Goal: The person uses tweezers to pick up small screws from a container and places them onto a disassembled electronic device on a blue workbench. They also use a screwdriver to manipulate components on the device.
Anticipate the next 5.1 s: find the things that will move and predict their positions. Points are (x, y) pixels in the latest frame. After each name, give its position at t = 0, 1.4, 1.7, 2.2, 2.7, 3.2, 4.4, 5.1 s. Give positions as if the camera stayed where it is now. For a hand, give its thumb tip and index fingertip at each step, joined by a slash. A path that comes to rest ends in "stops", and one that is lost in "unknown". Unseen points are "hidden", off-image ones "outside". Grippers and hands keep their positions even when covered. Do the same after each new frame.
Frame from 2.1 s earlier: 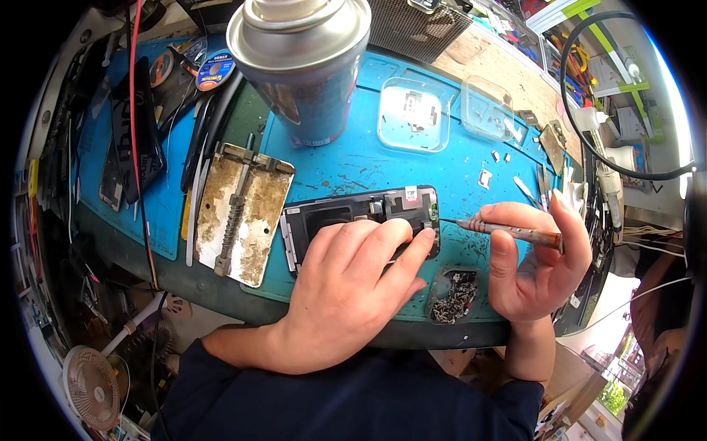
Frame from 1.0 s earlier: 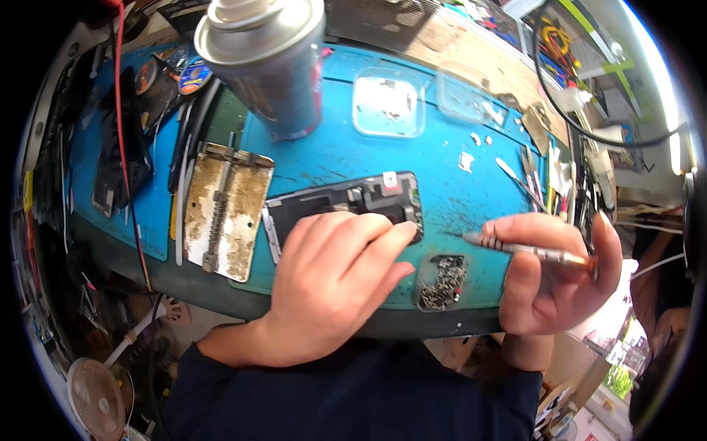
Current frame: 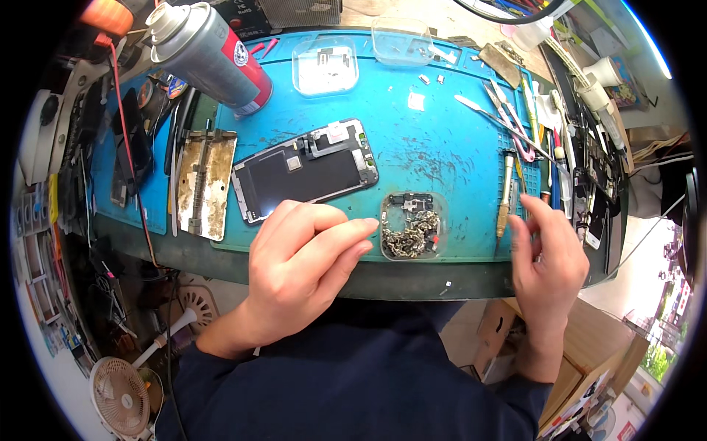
metal tweezers with yellow band: (515, 198) (517, 273) (488, 285) (479, 282) (487, 276) (483, 283) (460, 273) (463, 281)
clump of small screws: (410, 237) (417, 233) (423, 228) (423, 220) stops
left hand: (360, 242)/(366, 223) (385, 267)/(406, 221) (389, 243)/(419, 216) (391, 247)/(422, 222) (386, 232)/(411, 203) (386, 228)/(415, 207) (396, 241)/(413, 200) (395, 239)/(411, 202)
right hand: (516, 216)/(529, 194) (496, 267)/(501, 257) (469, 284)/(467, 264) (446, 276)/(448, 259) (455, 275)/(463, 255) (453, 278)/(456, 265) (438, 274)/(446, 262) (438, 270)/(446, 259)

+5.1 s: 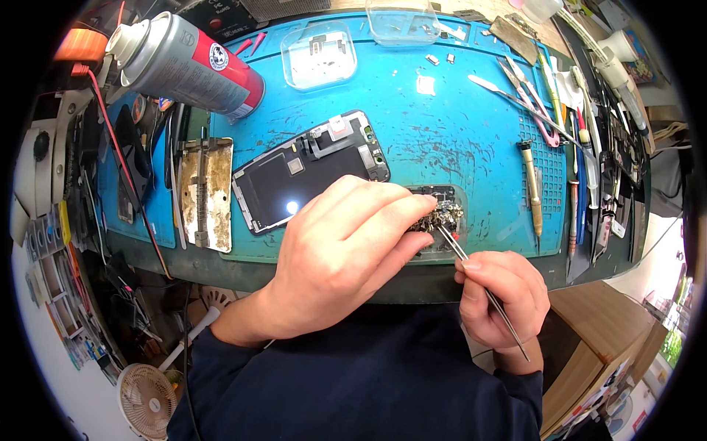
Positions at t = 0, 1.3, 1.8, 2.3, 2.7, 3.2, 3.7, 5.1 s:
metal tweezers with yellow band: (485, 290) (484, 286) (484, 287) (483, 288) (482, 300) (505, 299) (516, 284) (496, 285)

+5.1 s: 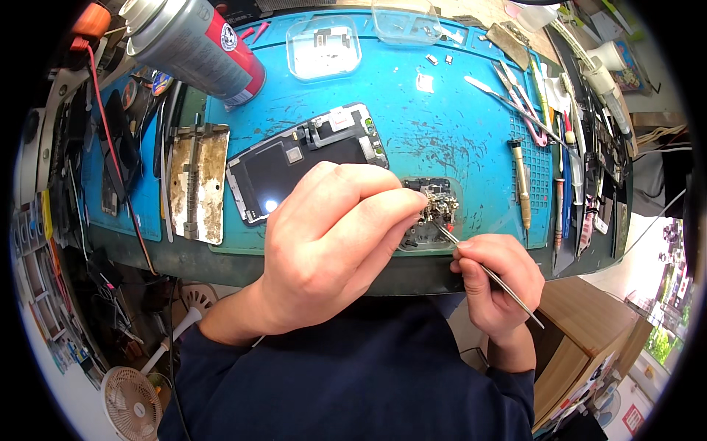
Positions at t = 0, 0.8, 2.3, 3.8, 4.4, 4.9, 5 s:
silver and copper precision screwdriver: (559, 215) (559, 215) (556, 192) (464, 233) (457, 238) (413, 129) (378, 112)
metal tweezers with yellow band: (489, 275) (518, 276) (538, 184) (538, 184) (538, 184) hidden hidden
left hand: (396, 209)/(414, 196) (434, 260)/(443, 245) (401, 244)/(402, 238) (383, 227)/(378, 212) (384, 228)/(380, 209) (375, 220)/(374, 164) (375, 226)/(376, 162)
right hand: (452, 258)/(460, 245) (505, 277)/(495, 263) (557, 210)/(565, 210) (467, 244)/(543, 177) (466, 250)/(546, 194) (476, 163)/(557, 62) (446, 142)/(509, 36)

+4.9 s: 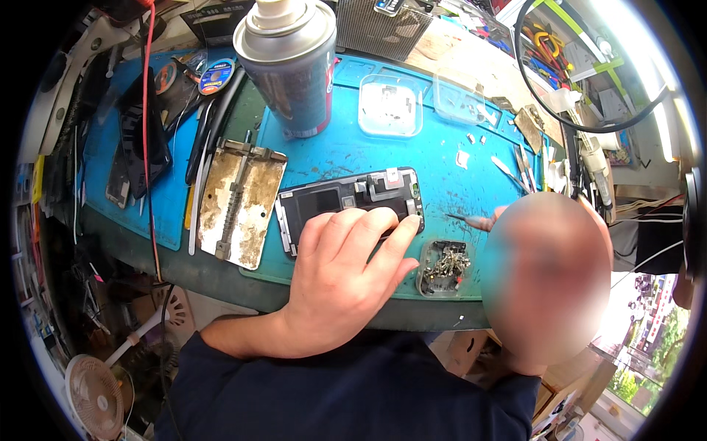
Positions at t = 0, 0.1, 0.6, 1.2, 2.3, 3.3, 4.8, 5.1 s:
silver and copper precision screwdriver: (482, 223) (464, 206) (441, 194) (442, 196) (472, 205) (467, 198) (509, 330) (542, 272)
left hand: (400, 266)/(416, 222) (397, 270)/(415, 220) (404, 282)/(417, 226) unknown
right hand: (504, 244)/(578, 194) (487, 225)/(557, 171) (472, 214)/(521, 159) (467, 213)/(503, 164) (453, 215)/(477, 165) (456, 208)/(488, 132) (482, 349)/(558, 318) (524, 271)/(555, 240)

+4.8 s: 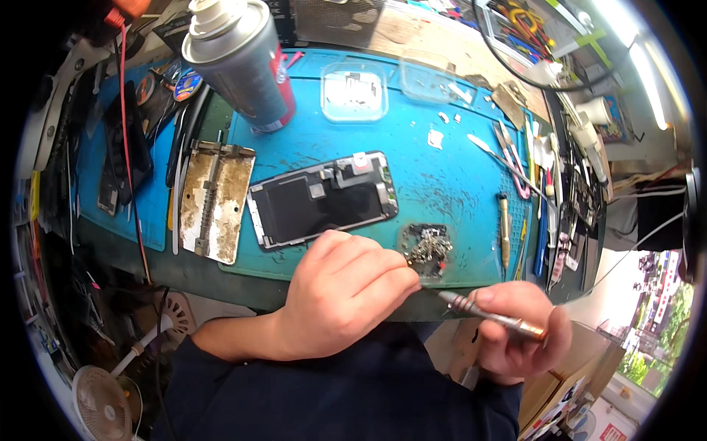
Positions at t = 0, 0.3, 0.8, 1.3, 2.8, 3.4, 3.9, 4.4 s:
silver and copper precision screwdriver: (493, 315) (536, 253) (520, 237) (512, 241) stops
metal tweezers with yellow band: (523, 254) (523, 254) (523, 254) (523, 254) (484, 293) (460, 304) (467, 297) (474, 293)
left hand: (404, 284)/(410, 274) (399, 254)/(417, 242) (394, 248)/(412, 241) (396, 258)/(430, 227) (382, 239)/(423, 220) (380, 244)/(424, 224) (389, 249)/(416, 234) (399, 254)/(430, 225)
right hand: (467, 337)/(548, 299) (516, 253)/(546, 217) (517, 255)/(523, 244) (546, 255)/(553, 247) (452, 287)/(467, 272) (423, 292)/(436, 281) (436, 284)/(452, 270) (443, 281)/(457, 265)

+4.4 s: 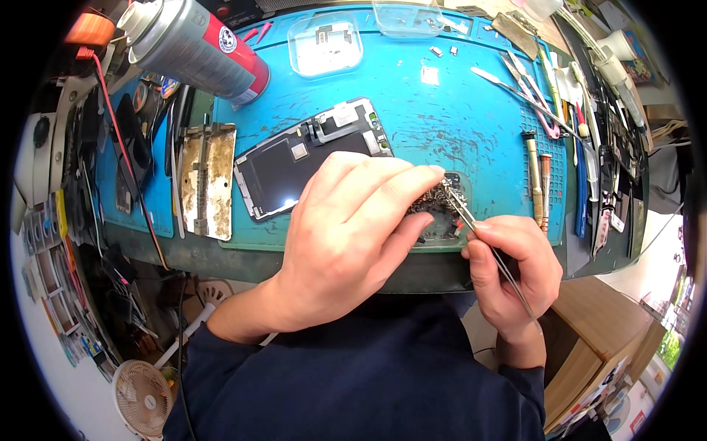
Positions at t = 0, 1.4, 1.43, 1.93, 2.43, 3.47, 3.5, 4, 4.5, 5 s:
metal tweezers with yellow band: (495, 257) (494, 267) (494, 265) (513, 262) (520, 261) (499, 273) (502, 272) (493, 279) stops
clump of small screws: (436, 196) (447, 200) (448, 200) (446, 206) (428, 194) (430, 212) stops
left hand: (408, 214)/(433, 174) (404, 217)/(442, 172) (405, 218)/(443, 172) (402, 212)/(429, 176) (386, 207)/(429, 158) (418, 230)/(447, 189) (418, 227)/(447, 189) (415, 226)/(437, 191) stops
right hand: (464, 244)/(476, 224) (462, 242)/(471, 229) (462, 241)/(472, 228) (478, 247)/(488, 233) (490, 247)/(501, 234) (457, 249)/(473, 232) (458, 249)/(475, 231) (459, 262)/(470, 251) (456, 263)/(470, 250) (454, 263)/(466, 250)

